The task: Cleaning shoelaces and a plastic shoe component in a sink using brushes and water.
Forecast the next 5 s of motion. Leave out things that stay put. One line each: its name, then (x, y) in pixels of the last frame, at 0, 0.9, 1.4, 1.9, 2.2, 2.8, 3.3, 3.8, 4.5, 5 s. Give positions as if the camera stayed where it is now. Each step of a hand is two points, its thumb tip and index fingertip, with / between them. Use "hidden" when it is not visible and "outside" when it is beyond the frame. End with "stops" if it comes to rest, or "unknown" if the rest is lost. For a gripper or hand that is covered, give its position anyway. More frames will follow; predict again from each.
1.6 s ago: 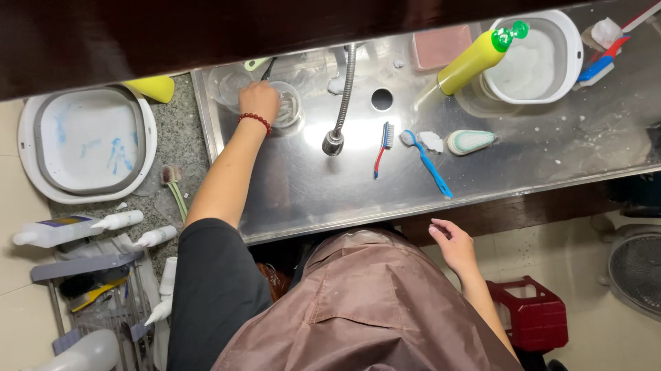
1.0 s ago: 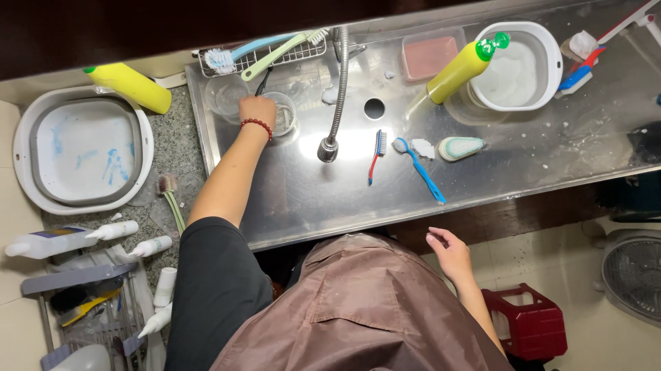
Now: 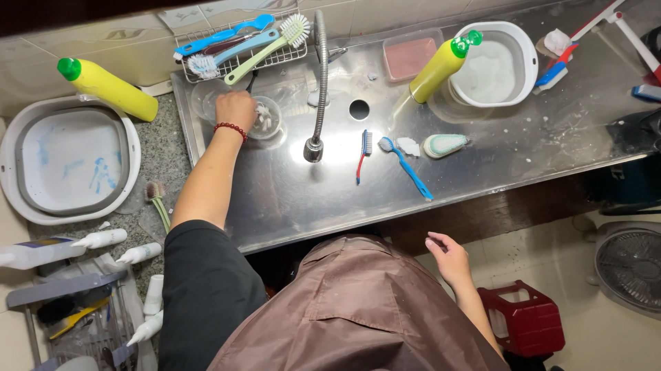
white shoelaces: (263, 116) (265, 115) (245, 112) (257, 116) (263, 119) (226, 92) (190, 63) (190, 87) (185, 170) (224, 183)
clear plastic cup: (261, 118) (261, 118) (261, 118) (261, 118) (261, 118) (261, 118) (261, 118) (261, 118) (252, 104) (257, 74)
left hand: (251, 111)/(251, 109) (259, 113)/(255, 110) (237, 109)/(233, 107) (259, 123)/(253, 119) (254, 118)/(251, 115) (211, 85)/(206, 79) (168, 55)/(163, 49) (171, 82)/(168, 78) (171, 171)/(168, 166) (214, 189)/(213, 180)
right hand: (429, 242)/(430, 233) (430, 245)/(430, 236) (413, 228)/(413, 218) (423, 241)/(424, 232) (424, 243)/(425, 234) (405, 217)/(405, 207) (376, 207)/(373, 198) (279, 185)/(276, 177) (275, 103)/(266, 115) (289, 70)/(286, 81)

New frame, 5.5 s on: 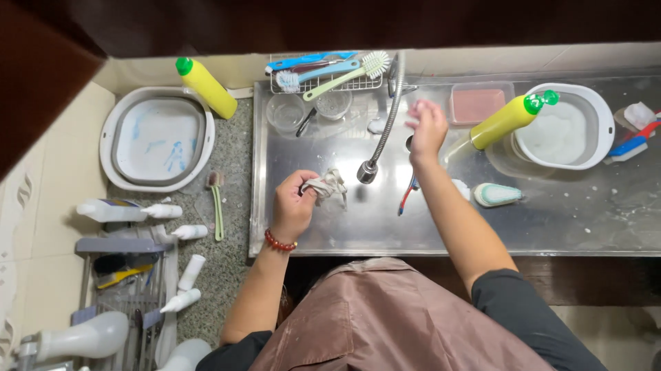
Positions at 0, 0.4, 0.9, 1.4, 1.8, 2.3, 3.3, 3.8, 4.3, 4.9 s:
white shoelaces: (328, 188) (337, 190) (338, 198) (339, 198) (339, 199) (343, 198) (350, 202) (347, 200) (340, 195) (341, 203)
flexible metal faucet hose with spray head: (390, 118) (390, 118) (359, 124) (355, 131) (354, 129) (357, 127) (369, 122) stops
left hand: (316, 185)/(318, 180) (331, 195)/(329, 191) (338, 202)/(334, 195) (334, 202)/(334, 197) (329, 192)/(336, 190) (341, 183)/(344, 185) (346, 187)/(350, 182) (337, 178)/(339, 181) (333, 199)/(333, 192) (338, 181)/(341, 187)
right hand: (423, 104)/(418, 101) (381, 84)/(376, 89) (339, 168)/(337, 163) (339, 167)/(337, 162) (336, 167)/(335, 161) (337, 165)/(338, 157) (347, 162)/(347, 152) (368, 165)/(365, 155) (342, 202)/(346, 192) (347, 181)/(340, 180)

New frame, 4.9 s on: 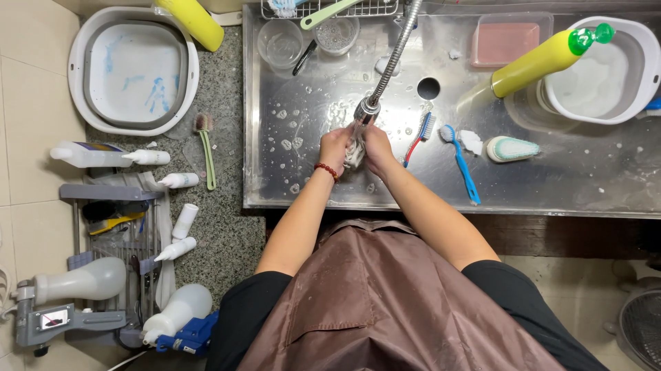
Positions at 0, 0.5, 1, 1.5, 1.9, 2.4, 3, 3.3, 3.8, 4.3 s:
white shoelaces: (354, 153) (363, 149) (359, 149) (356, 145) (342, 144) (348, 148) (352, 135) (352, 126) (377, 134) (388, 124)
left hand: (352, 129)/(355, 135) (324, 124)/(326, 128) (341, 129)/(344, 142) (342, 120)/(349, 129) (305, 122)/(310, 126) (298, 121)/(307, 127) (230, 103)/(246, 126) (201, 107)/(220, 122) (316, 138)/(319, 139) (372, 125)/(367, 136)
right hand: (362, 129)/(354, 128) (377, 126)/(374, 132) (374, 129)/(370, 121) (355, 147)/(354, 142) (374, 123)/(371, 123) (392, 132)/(394, 115) (371, 131)/(372, 134) (405, 120)/(402, 115) (389, 127)/(378, 116) (390, 154)/(390, 139)

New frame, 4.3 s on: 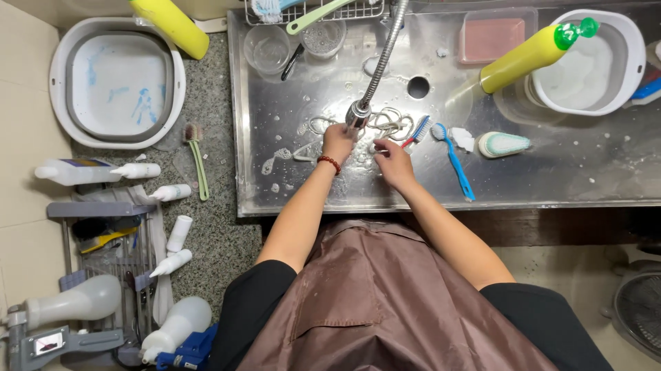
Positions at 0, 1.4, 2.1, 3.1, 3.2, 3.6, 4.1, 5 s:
white shoelaces: (374, 126) (347, 146) (348, 150) (338, 139) (335, 141) (322, 144) (346, 147) (343, 133)
left hand: (358, 128)/(354, 139) (339, 125)/(348, 127) (335, 126)/(354, 123) (321, 121)/(328, 126) (323, 120)/(332, 122) (305, 120)/(310, 129) (336, 123)/(348, 123) (334, 117)/(339, 120)
right hand: (377, 156)/(376, 142) (361, 126)/(344, 127) (342, 121)/(341, 127) (355, 130)/(348, 139) (346, 136)/(344, 138) (357, 128)/(355, 132) (347, 127)/(344, 136) (341, 140)/(346, 120)

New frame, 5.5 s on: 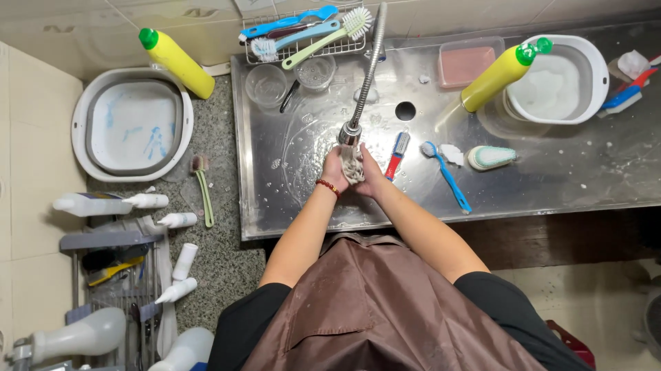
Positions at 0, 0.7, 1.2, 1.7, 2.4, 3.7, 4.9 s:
white shoelaces: (352, 167) (343, 155) (351, 171) (350, 168) (355, 152) (352, 161) (353, 163)
left hand: (343, 144)/(353, 145) (334, 142)/(342, 140) (338, 144)/(351, 144) (345, 164)/(345, 151) (360, 149)/(366, 145) (340, 140)/(354, 137) (351, 151)/(353, 144)
right hand: (362, 143)/(341, 150) (344, 160)/(352, 155) (367, 151)/(341, 155) (356, 144)/(345, 145) (367, 130)/(350, 141) (351, 140)/(346, 144) (358, 135)/(350, 139)

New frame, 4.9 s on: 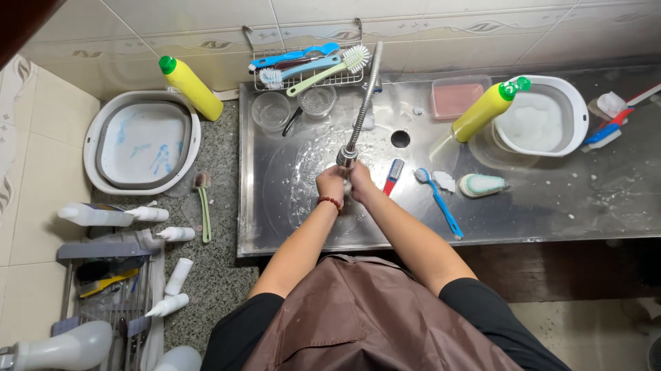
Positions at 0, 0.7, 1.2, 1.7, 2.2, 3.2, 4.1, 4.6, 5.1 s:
white shoelaces: (346, 183) (339, 181) (325, 181) (324, 194) (319, 199) (331, 203) (335, 206) (329, 206) (347, 187)
flexible metal faucet hose with spray head: (366, 106) (366, 106) (366, 106) (346, 108) (380, 90) (413, 42) (394, 105) (359, 114) (354, 111)
left hand: (344, 173)/(346, 166) (337, 169)/(331, 161) (316, 175)/(335, 171) (308, 180)/(324, 182) (305, 185)/(319, 188) (317, 185)/(332, 190) (323, 188)/(331, 191) (313, 189)/(326, 195) (332, 172)/(349, 172)
right hand: (351, 158)/(343, 161) (338, 163)/(336, 161) (320, 189)/(322, 171) (323, 152)/(326, 143) (361, 137)/(362, 131) (408, 94)/(409, 88) (382, 149)/(384, 142) (340, 157)/(342, 152) (336, 152)/(339, 146)

